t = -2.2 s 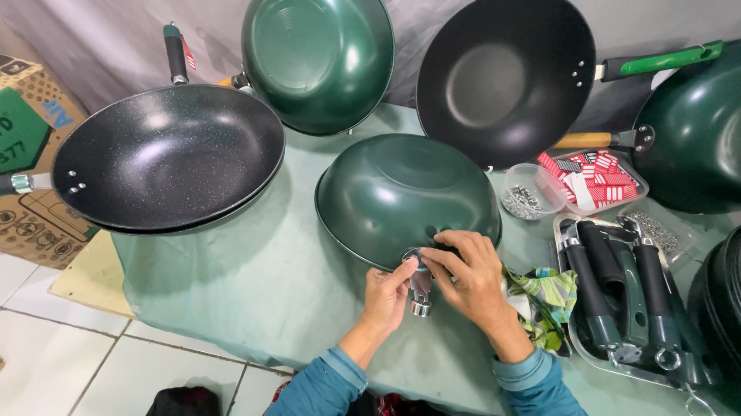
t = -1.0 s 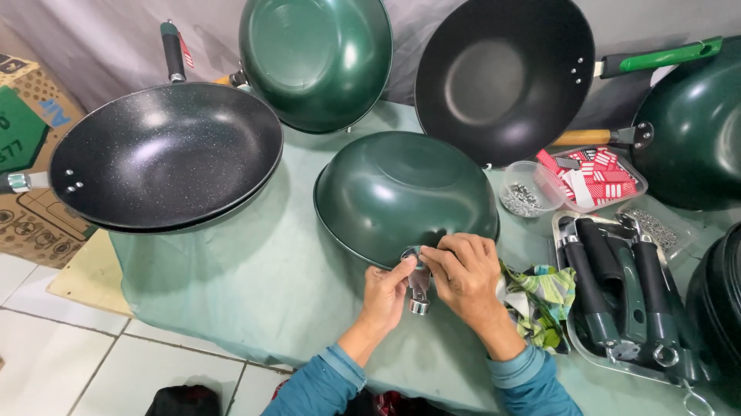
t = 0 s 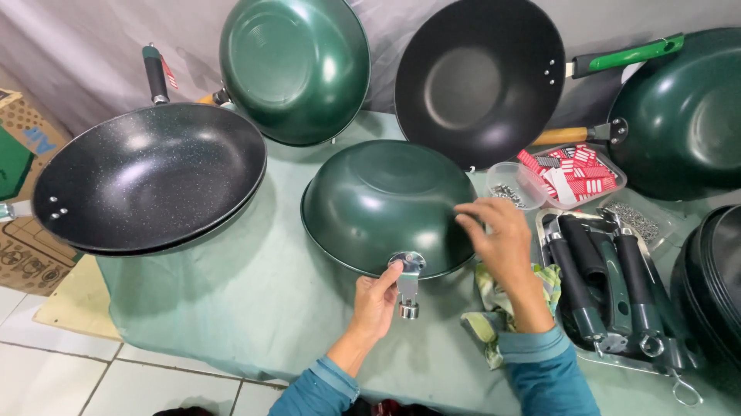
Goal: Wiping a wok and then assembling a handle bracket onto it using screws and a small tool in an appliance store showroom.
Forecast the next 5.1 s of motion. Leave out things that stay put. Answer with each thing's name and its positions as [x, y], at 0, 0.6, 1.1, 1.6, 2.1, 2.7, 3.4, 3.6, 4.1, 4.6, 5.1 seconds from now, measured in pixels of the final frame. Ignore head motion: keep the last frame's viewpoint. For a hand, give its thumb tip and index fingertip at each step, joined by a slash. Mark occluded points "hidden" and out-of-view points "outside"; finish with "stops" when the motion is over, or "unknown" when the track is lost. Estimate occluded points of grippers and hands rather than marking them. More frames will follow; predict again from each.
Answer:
small steel screw: hidden hidden hidden hidden hidden hidden hidden hidden hidden [448, 294] [439, 277]
left hand: [399, 266]/[401, 261] [400, 266]/[398, 286] [398, 265]/[399, 280] [397, 264]/[401, 279] [399, 265]/[398, 283] [402, 269]/[401, 270] [401, 272]/[402, 272] [400, 271]/[401, 272] [403, 268]/[405, 269] [392, 267]/[395, 264] [393, 268]/[394, 266]
right hand: [460, 215]/[459, 210] [505, 195]/[493, 191] [504, 195]/[501, 198] [507, 189]/[498, 188] [509, 177]/[497, 175] [451, 311]/[442, 311] [445, 305]/[447, 307] [442, 308]/[448, 310] [455, 301]/[456, 306] [454, 300]/[448, 296] [445, 279]/[444, 273]

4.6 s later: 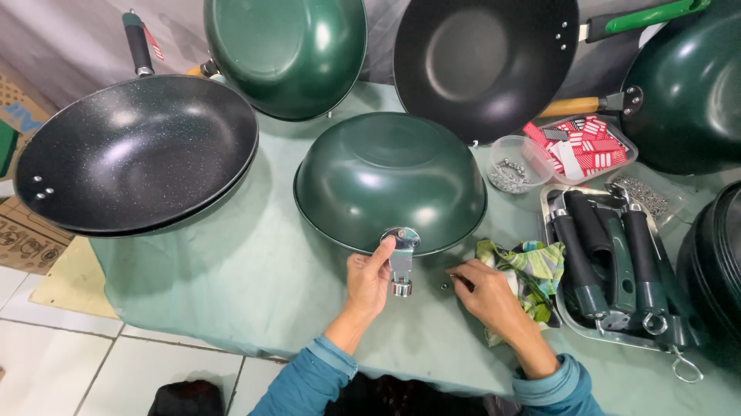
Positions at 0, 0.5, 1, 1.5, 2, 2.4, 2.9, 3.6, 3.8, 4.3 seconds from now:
chrome handle bracket: [401, 261] [403, 260] [404, 260] [407, 261] [410, 263] [413, 266] [415, 268] [405, 264] stops
small steel screw: [448, 273] [439, 256] hidden hidden hidden hidden hidden hidden hidden hidden
left hand: [391, 246]/[393, 243] [392, 247]/[393, 245] [395, 240]/[397, 238] [398, 245]/[399, 241] [402, 243]/[404, 242] [407, 243]/[408, 241] [410, 244]/[412, 246] [396, 247]/[398, 247] stops
right hand: [454, 279]/[448, 275] [446, 258]/[444, 252] [418, 239]/[419, 224] [415, 244]/[415, 229] [444, 256]/[442, 247] [448, 271]/[444, 265] [418, 252]/[413, 251] [427, 264]/[427, 266] [441, 299]/[444, 289] [447, 293]/[444, 297]

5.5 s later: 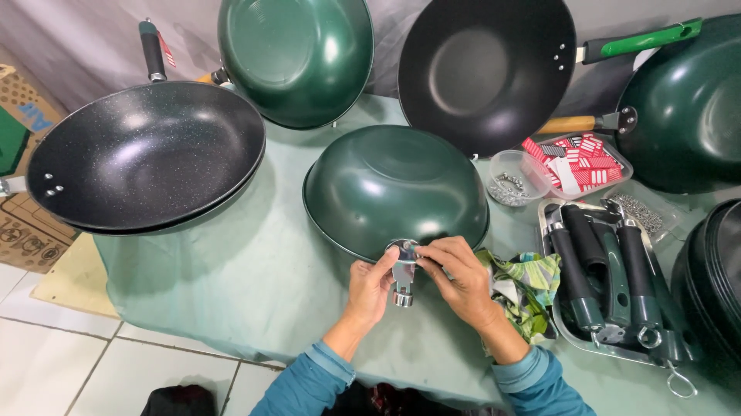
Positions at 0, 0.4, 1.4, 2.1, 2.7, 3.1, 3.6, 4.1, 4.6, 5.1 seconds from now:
right hand: [421, 257]/[420, 248] [417, 259]/[418, 252] [420, 259]/[419, 252] [418, 259]/[417, 254] [415, 262]/[423, 257] [417, 260]/[418, 252] [412, 266]/[423, 255] [446, 265]/[422, 267] [451, 262]/[423, 268] [450, 260]/[419, 251]

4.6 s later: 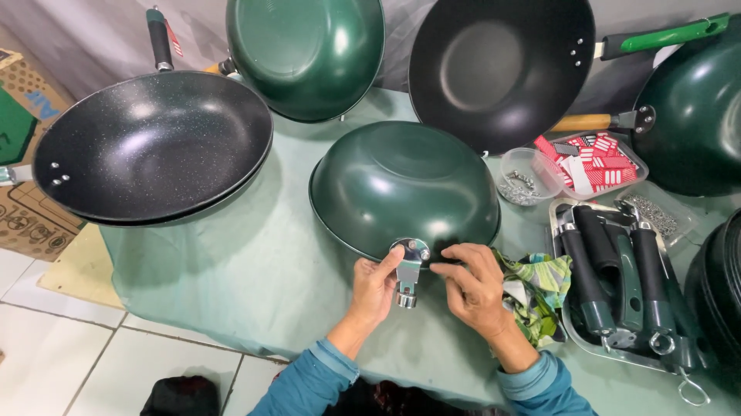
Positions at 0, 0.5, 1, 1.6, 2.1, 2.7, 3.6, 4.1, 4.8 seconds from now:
left hand: [401, 249]/[406, 254] [402, 251]/[407, 253] [407, 251]/[410, 253] [409, 252]/[413, 256] [414, 253]/[418, 259] [415, 253]/[418, 258] [416, 249]/[416, 262] [417, 250]/[418, 261] [411, 256]/[421, 276]
right hand: [461, 263]/[432, 268] [460, 260]/[429, 251] [431, 258]/[428, 254] [429, 259]/[431, 256] [428, 259]/[434, 256] [428, 260]/[431, 256] [431, 260]/[431, 257] [431, 261]/[431, 258] [511, 209]/[507, 201]

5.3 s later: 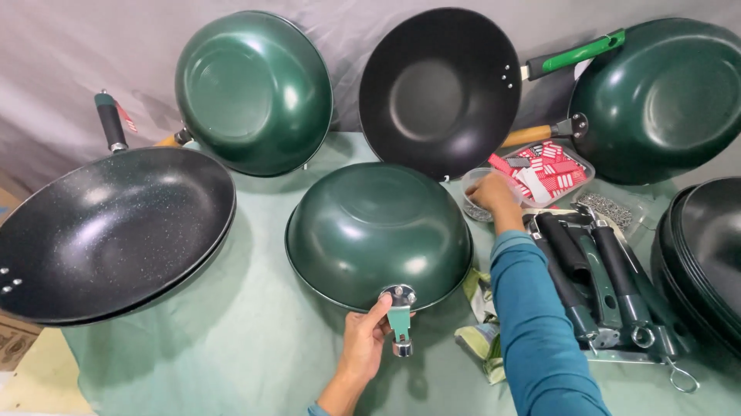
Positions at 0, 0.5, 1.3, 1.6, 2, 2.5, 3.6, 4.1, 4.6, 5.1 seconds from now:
left hand: [389, 298]/[406, 312] [383, 300]/[405, 310] [385, 299]/[393, 304] [384, 299]/[390, 299] [386, 298]/[395, 294] [385, 298]/[393, 292] [389, 296]/[390, 289] [385, 303]/[384, 297] [384, 305]/[388, 303] [382, 302]/[384, 297]
right hand: [475, 200]/[464, 197] [478, 185]/[469, 183] [431, 313]/[422, 308] [405, 299]/[408, 292] [402, 296]/[403, 292] [432, 321]/[430, 320] [402, 311]/[405, 316] [443, 340]/[448, 343] [483, 201]/[479, 199] [476, 200]/[463, 200]

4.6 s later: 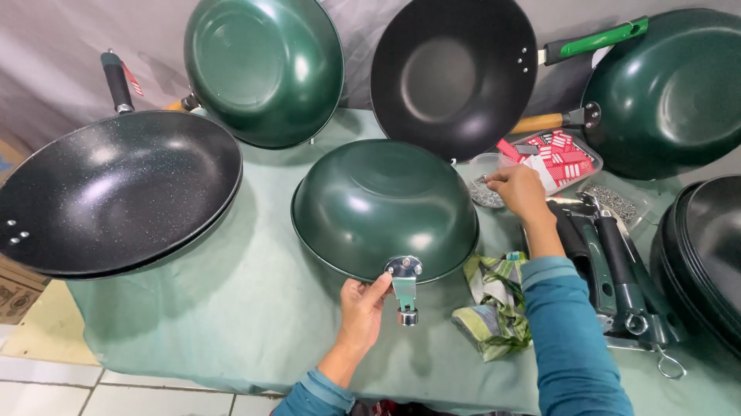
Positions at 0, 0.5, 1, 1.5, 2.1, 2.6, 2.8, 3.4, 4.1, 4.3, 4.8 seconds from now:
left hand: [388, 276]/[392, 275] [386, 273]/[388, 269] [387, 276]/[388, 273] [388, 275]/[389, 274] [387, 274]/[388, 271] [388, 274]/[390, 276] [387, 277]/[389, 281] [381, 272]/[391, 291] [380, 272]/[388, 276] [379, 271]/[391, 285] [383, 271]/[383, 263]
right hand: [490, 183]/[486, 182] [482, 183]/[469, 182] [482, 181]/[483, 187] [482, 181]/[472, 181] [488, 161]/[489, 163] [410, 268]/[408, 262] [399, 284]/[388, 273] [388, 280]/[384, 271] [388, 272]/[395, 271] [385, 272]/[384, 267] [401, 268]/[394, 268]

